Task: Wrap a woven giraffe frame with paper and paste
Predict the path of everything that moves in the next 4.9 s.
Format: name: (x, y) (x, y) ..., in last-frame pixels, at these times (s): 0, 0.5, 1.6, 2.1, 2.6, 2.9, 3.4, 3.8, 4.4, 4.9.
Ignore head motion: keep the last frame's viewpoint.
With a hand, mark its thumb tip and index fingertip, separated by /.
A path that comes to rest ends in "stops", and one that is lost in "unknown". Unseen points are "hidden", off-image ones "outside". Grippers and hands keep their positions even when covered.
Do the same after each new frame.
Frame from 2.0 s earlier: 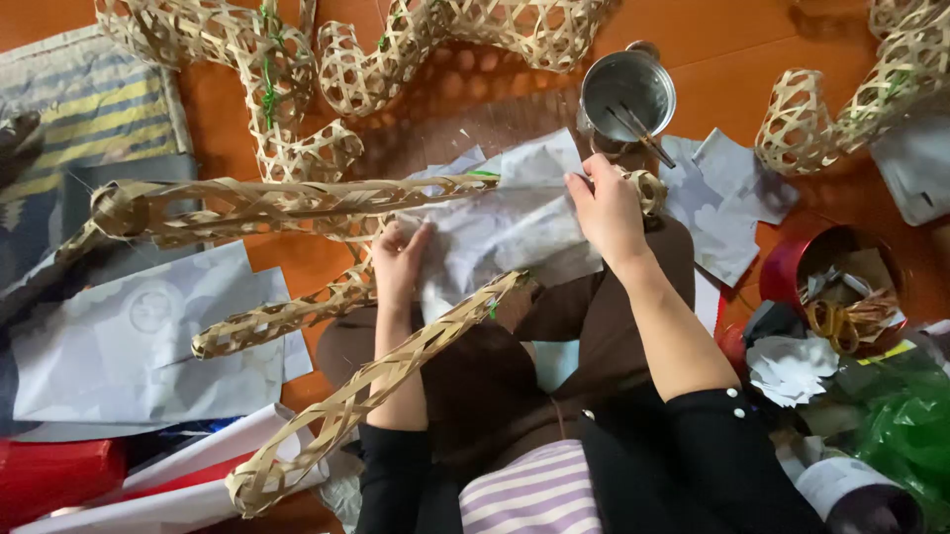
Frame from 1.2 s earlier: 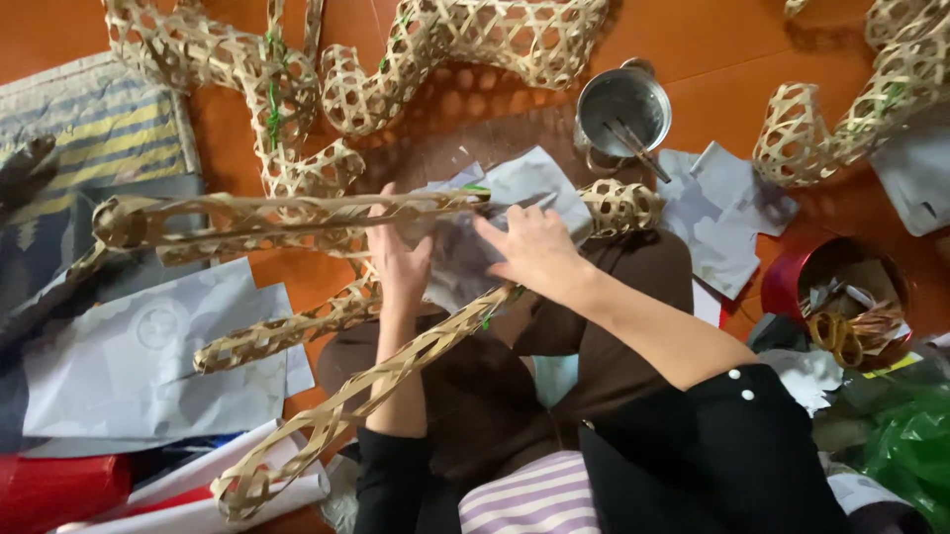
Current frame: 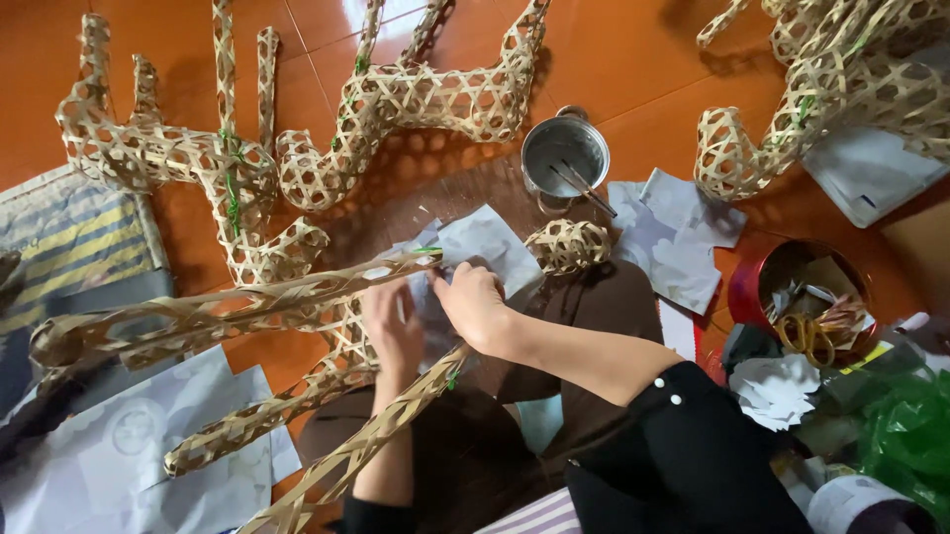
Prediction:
woven bamboo giraffe frame: (378, 320) (369, 318) (368, 308) (367, 304) (359, 307) (364, 312) (361, 307) (360, 314) stops
pale grey paper sheet: (460, 282) (447, 281) (434, 293) (435, 284) (440, 277) (426, 280) (426, 280) (424, 285) stops
left hand: (409, 299)/(414, 285) (424, 287)/(420, 260) (417, 245)/(424, 256) (407, 249)/(404, 252) (406, 259)/(408, 256) (462, 320)/(429, 287) (509, 331)/(475, 313) (493, 351)/(497, 348) (472, 354)/(481, 337) (479, 351)/(492, 338)
right hand: (455, 319)/(434, 273) (445, 317)/(428, 273) (438, 296)/(429, 262) (452, 256)/(438, 238) (457, 248)/(440, 229) (456, 248)/(439, 229) (455, 245)/(441, 222) (454, 246)/(440, 224) (453, 257)/(438, 232) (456, 262)/(438, 237)

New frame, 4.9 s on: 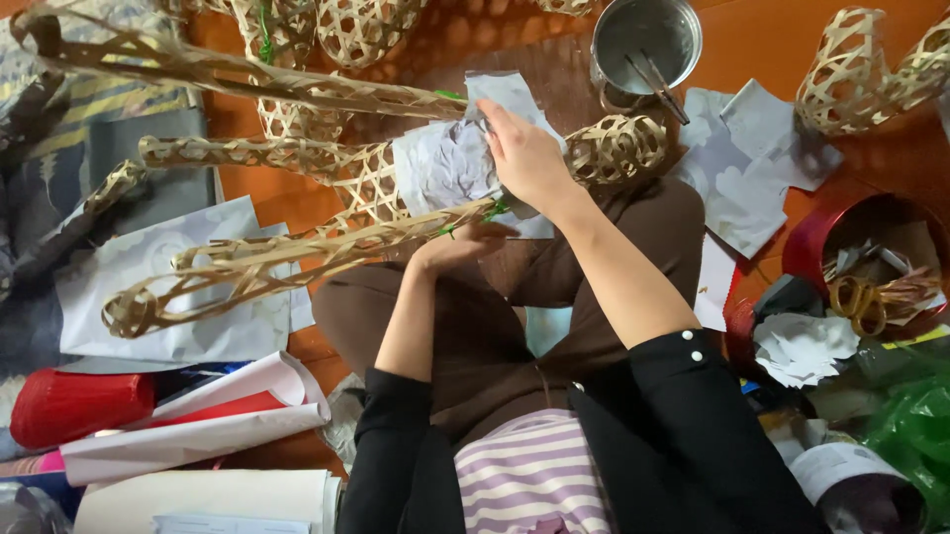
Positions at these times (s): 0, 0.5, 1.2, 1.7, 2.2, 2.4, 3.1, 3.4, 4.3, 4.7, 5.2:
woven bamboo giraffe frame: (386, 178) (400, 202) (417, 190) (419, 194) (410, 189) (416, 190) (457, 153) (435, 182) (415, 169) (433, 175) (410, 168)
pale grey paper sheet: (453, 166) (463, 193) (498, 186) (499, 181) (486, 200) (496, 197) (456, 162) (419, 200) (394, 197) (407, 203) (386, 194)
left hand: (500, 241)/(517, 233) (454, 166)/(447, 135) (497, 168)/(491, 152) (499, 162)/(485, 160) (499, 160)/(494, 106) (503, 167)/(512, 130) (395, 102)/(421, 61) (318, 200)/(343, 130) (288, 215)/(325, 135) (317, 213)/(347, 139) (288, 207)/(321, 135)
right hand: (493, 137)/(478, 103) (498, 183)/(489, 149) (528, 133)/(530, 129) (536, 137)/(533, 117) (497, 142)/(485, 144) (511, 107)/(485, 120) (606, 180)/(590, 154) (516, 278)/(535, 212) (494, 238)/(494, 230) (506, 228)/(516, 224) (481, 250)/(473, 229)

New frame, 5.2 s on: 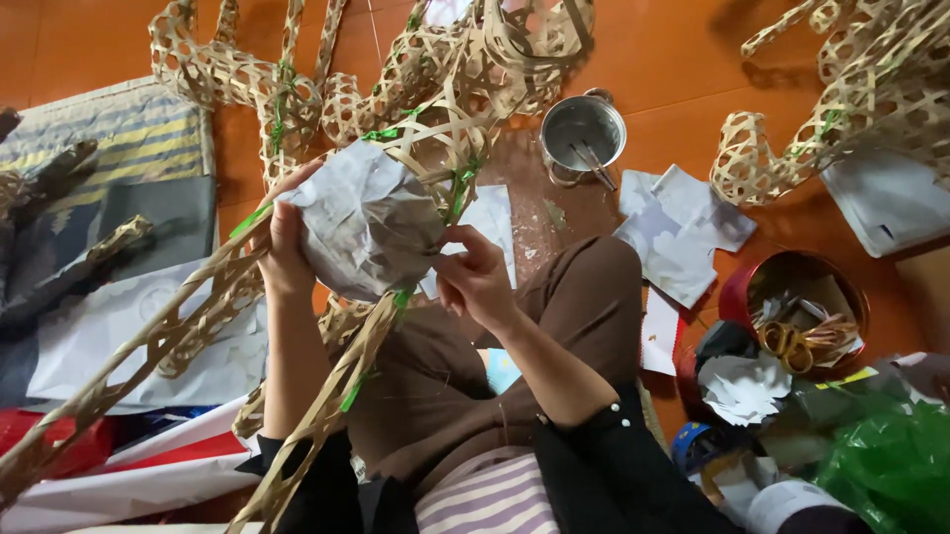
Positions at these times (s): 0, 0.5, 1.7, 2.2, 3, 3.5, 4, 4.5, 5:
woven bamboo giraffe frame: (386, 200) (322, 206) (302, 234) (357, 162) (425, 107) (307, 120) stops
pale grey paper sheet: (365, 220) (304, 213) (233, 240) (291, 154) (369, 86) (262, 125) stops
pale grey paper sheet: (484, 225) (484, 225) (484, 225) (484, 225) (484, 225) (484, 225) (484, 225) (427, 141) (420, 130)
pair of paste sticks: (594, 165) (594, 165) (594, 165) (594, 165) (594, 165) (594, 165) (594, 165) (580, 160) (548, 160)
left hand: (287, 201)/(318, 161) (142, 179)/(177, 144) (211, 321)/(208, 329) (237, 217)/(234, 219) (314, 151)/(317, 144) (337, 268)/(358, 260) (434, 282)/(422, 290) (442, 287)/(428, 291) (458, 287)/(455, 284)
right hand: (440, 262)/(433, 244) (436, 274)/(433, 240) (380, 275)/(375, 256) (430, 208)/(432, 191) (454, 166)/(472, 150) (426, 266)/(429, 245) (475, 261)/(472, 257) (590, 187)/(594, 185) (554, 199)/(548, 195)

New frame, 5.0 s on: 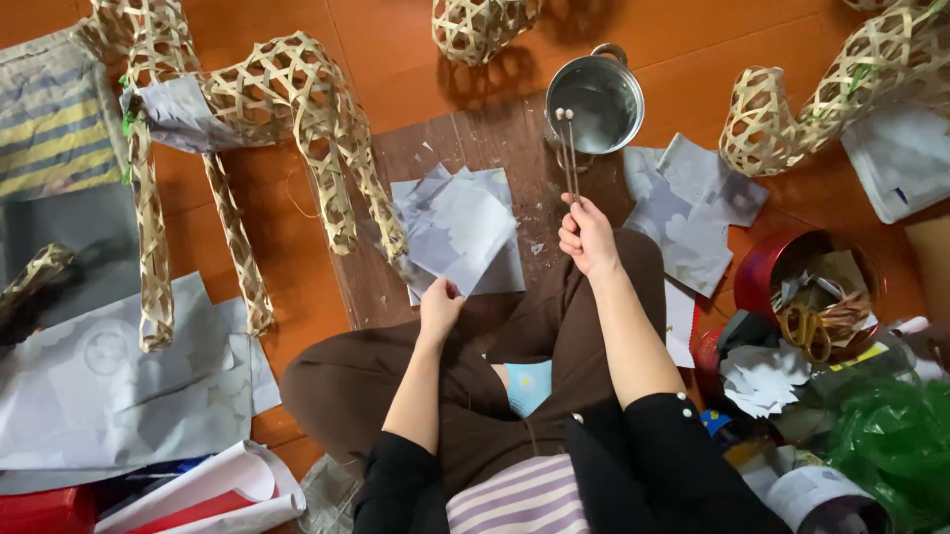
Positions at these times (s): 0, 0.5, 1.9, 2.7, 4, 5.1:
pale grey paper sheet: (460, 234) (443, 239) (446, 231) (455, 224) (438, 219) (440, 218)
pair of paste sticks: (570, 160) (533, 183) (502, 280) (595, 151) (526, 259) (460, 271)
left hand: (459, 299)/(455, 295) (437, 294)/(431, 283) (440, 277)/(431, 271) (441, 279)/(439, 274) (435, 272)/(437, 271) (440, 271)/(438, 273)
right hand: (573, 201)/(564, 195) (555, 241)/(542, 226) (531, 324)/(529, 297) (620, 167)/(618, 172) (548, 291)/(551, 287) (510, 305)/(487, 281)

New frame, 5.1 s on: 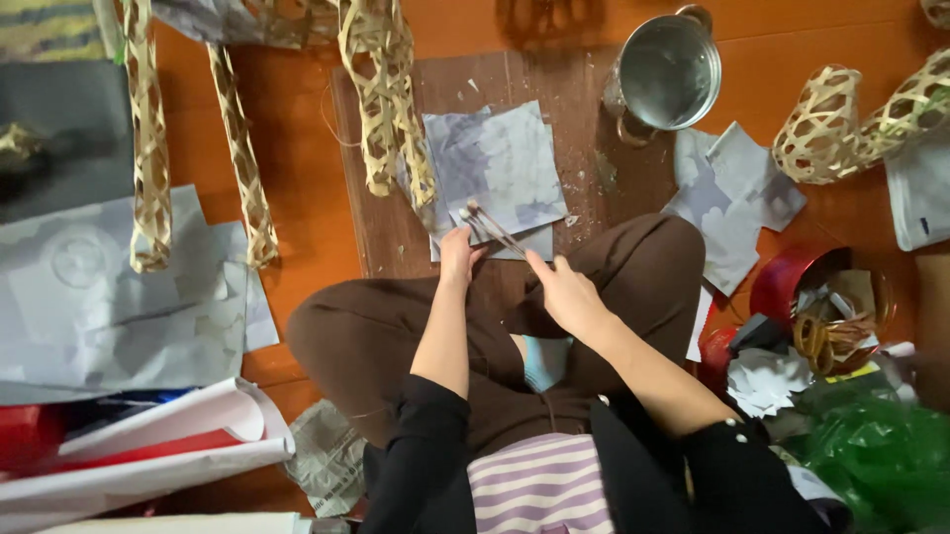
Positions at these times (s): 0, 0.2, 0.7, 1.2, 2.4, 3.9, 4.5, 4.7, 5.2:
woven bamboo giraffe frame: (279, 18) (279, 18) (279, 18) (279, 18) (279, 18) (279, 18) (279, 18) (279, 18) (321, 116)
pale grey paper sheet: (496, 172) (494, 176) (505, 175) (524, 170) (540, 339) (438, 182) (432, 177) (436, 180) (436, 144)
pair of paste sticks: (500, 231) (541, 188) (666, 124) stops
left hand: (469, 226)/(462, 228) (478, 232)/(468, 228) (488, 226)/(480, 228) (497, 225)/(493, 239) (333, 205)/(367, 187) (391, 168)/(390, 175) (393, 169)/(388, 171) (391, 160)/(373, 137) (455, 165)/(412, 134)
right hand: (551, 275)/(530, 246) (558, 240)/(545, 206) (679, 139)/(665, 132) (527, 218)/(521, 222) (534, 278)/(525, 280) (448, 94)/(445, 50) (402, 164)/(465, 105) (399, 162)/(466, 103) (439, 158)/(465, 148)

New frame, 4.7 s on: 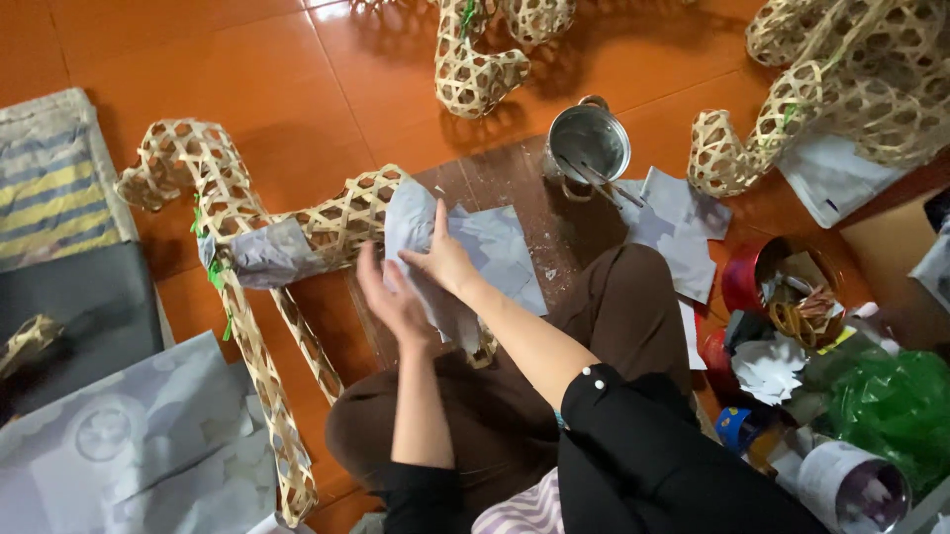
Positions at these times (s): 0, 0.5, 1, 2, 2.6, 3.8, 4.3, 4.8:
woven bamboo giraffe frame: (321, 237) (325, 236) (327, 234) (326, 236) (328, 239) (335, 234) (295, 192) (255, 168)
pale grey paper sheet: (267, 254) (267, 254) (267, 254) (267, 254) (267, 254) (279, 245) (239, 204) (196, 176)
pale grey paper sheet: (427, 264) (421, 235) (427, 245) (432, 261) (438, 261) (436, 258) (369, 218) (331, 204)
left hand: (388, 257)/(368, 243) (441, 247)/(399, 233) (444, 247)/(415, 240) (449, 254)/(447, 261) (429, 248)/(443, 259) (445, 258)/(394, 252) (380, 215)/(358, 210) (457, 282)/(455, 284)
right hand: (393, 257)/(437, 198) (428, 244)/(443, 234) (443, 318)/(448, 281) (454, 256)/(451, 257) (440, 254)/(434, 250) (559, 258)/(550, 256) (548, 275)/(538, 271) (530, 275)/(527, 275)

